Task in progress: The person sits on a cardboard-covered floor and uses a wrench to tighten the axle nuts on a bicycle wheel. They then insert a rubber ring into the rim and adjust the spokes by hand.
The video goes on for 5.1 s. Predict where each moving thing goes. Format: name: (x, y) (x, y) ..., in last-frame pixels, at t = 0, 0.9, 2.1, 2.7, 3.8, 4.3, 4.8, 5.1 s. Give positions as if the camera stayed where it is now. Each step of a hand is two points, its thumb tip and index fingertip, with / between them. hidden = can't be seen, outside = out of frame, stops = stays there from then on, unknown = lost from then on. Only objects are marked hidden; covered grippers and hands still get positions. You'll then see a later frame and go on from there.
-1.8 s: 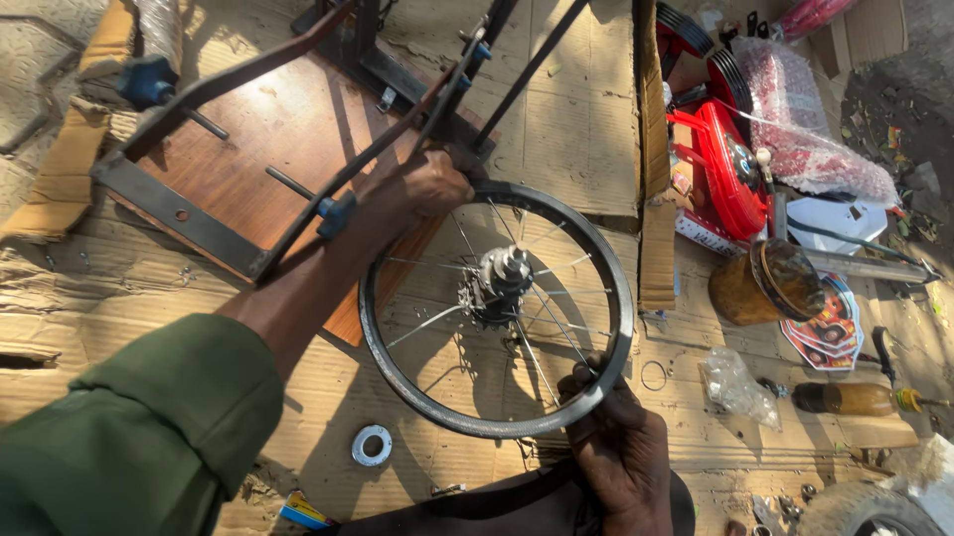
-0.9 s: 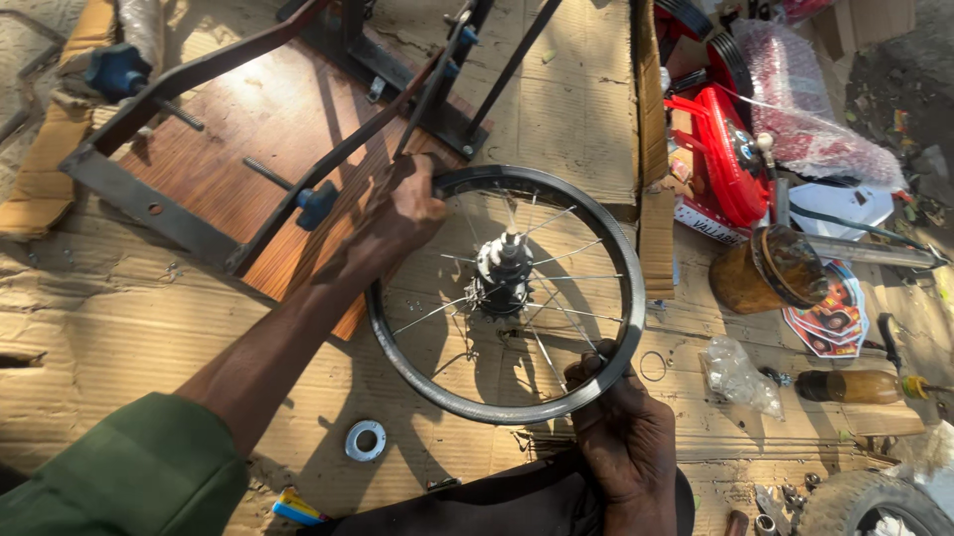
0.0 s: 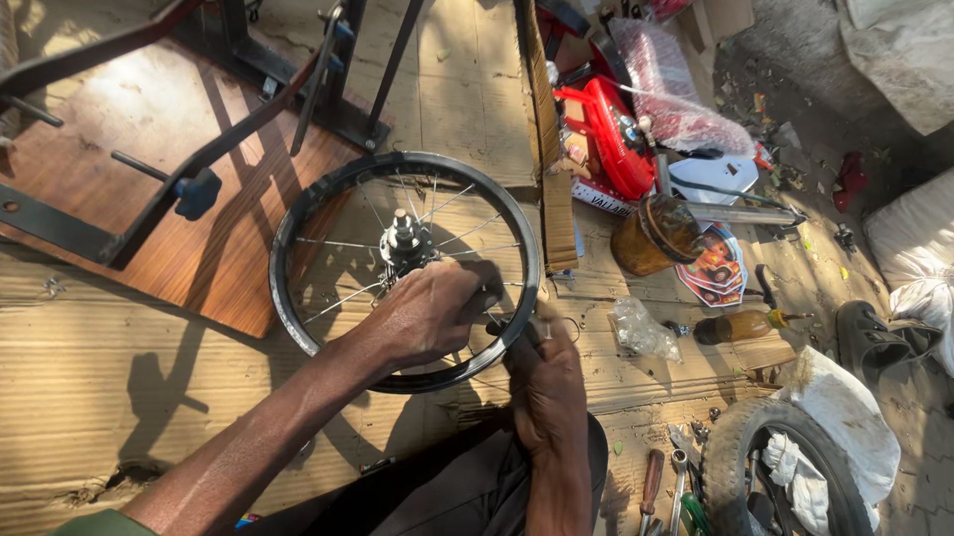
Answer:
small black-rimmed bicycle wheel: (405, 271) (406, 270) (407, 268) (403, 266) (419, 259) (602, 205) (579, 233) (577, 224)
left hand: (473, 307)/(474, 305) (492, 307)/(509, 295) (503, 295)/(509, 249) (494, 302)/(505, 256) (417, 268)/(376, 232) (572, 279)/(538, 207) (463, 235)/(469, 217) (469, 236)/(476, 215)
right hand: (508, 332)/(517, 304) (517, 334)/(517, 324) (514, 328)/(512, 316) (509, 315)/(505, 305) (517, 261)/(518, 269) (700, 252)/(747, 210) (709, 261)/(711, 231) (694, 241)/(703, 215)

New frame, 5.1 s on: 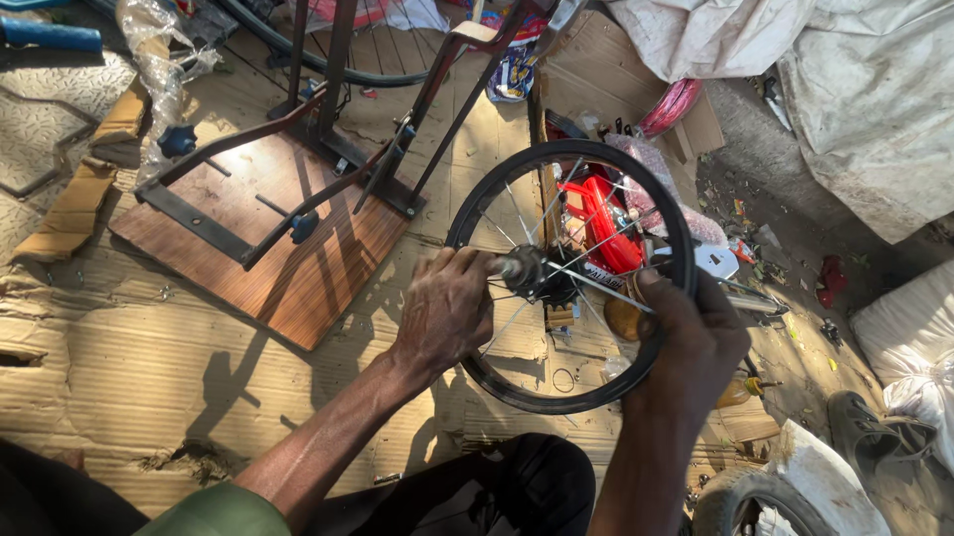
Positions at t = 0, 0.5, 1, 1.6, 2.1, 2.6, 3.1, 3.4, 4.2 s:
small black-rimmed bicycle wheel: (566, 277) (565, 310) (569, 290) (570, 305) (539, 324) (545, 315) (545, 313) (521, 320) (448, 315)
left hand: (483, 285)/(490, 269) (490, 307)/(500, 287) (519, 289)/(502, 287) (494, 309)/(489, 300) (463, 311)/(457, 308) (503, 369)/(500, 349) (495, 314)/(503, 300) (493, 338)/(489, 289) (451, 332)/(449, 321)
right hand: (648, 288)/(656, 271) (668, 312)/(664, 303) (651, 288)/(661, 272) (657, 302)/(659, 287) (628, 318)/(629, 306) (631, 315)/(636, 299) (641, 329)/(641, 312) (617, 337)/(616, 336) (570, 305)/(527, 318)

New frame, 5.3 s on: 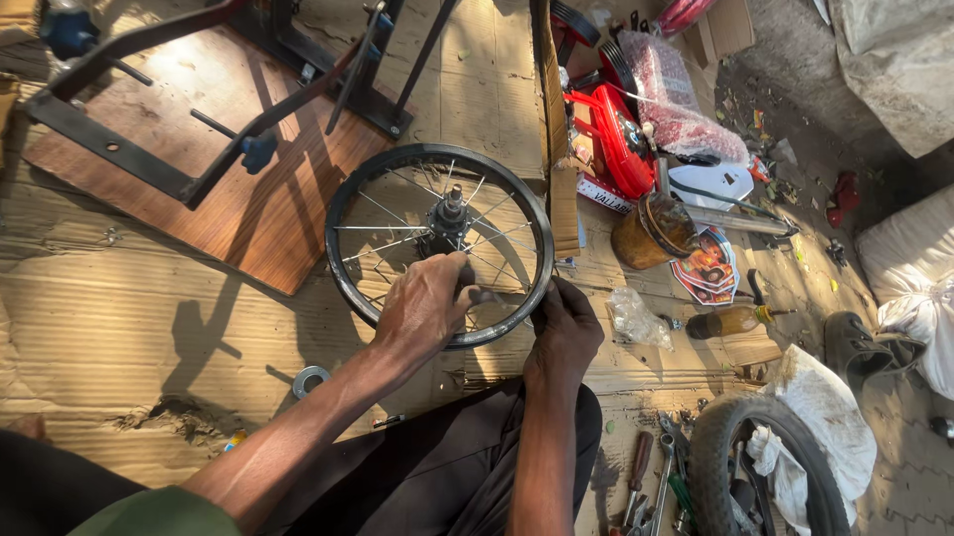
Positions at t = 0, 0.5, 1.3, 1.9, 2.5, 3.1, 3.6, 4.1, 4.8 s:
left hand: (480, 288)/(459, 283) (471, 296)/(476, 286) (452, 283)/(442, 286) (469, 302)/(453, 299) (499, 304)/(526, 295) (493, 298)/(515, 291) (495, 311)/(528, 273) (517, 314)/(517, 307) (493, 310)/(517, 287)
right hand: (552, 284)/(551, 278) (549, 283)/(555, 276) (550, 280)/(561, 277) (551, 279)/(561, 275) (569, 263)/(569, 259) (551, 329)/(555, 315) (555, 314)/(564, 308) (549, 314)/(556, 299) (554, 320)/(553, 310)

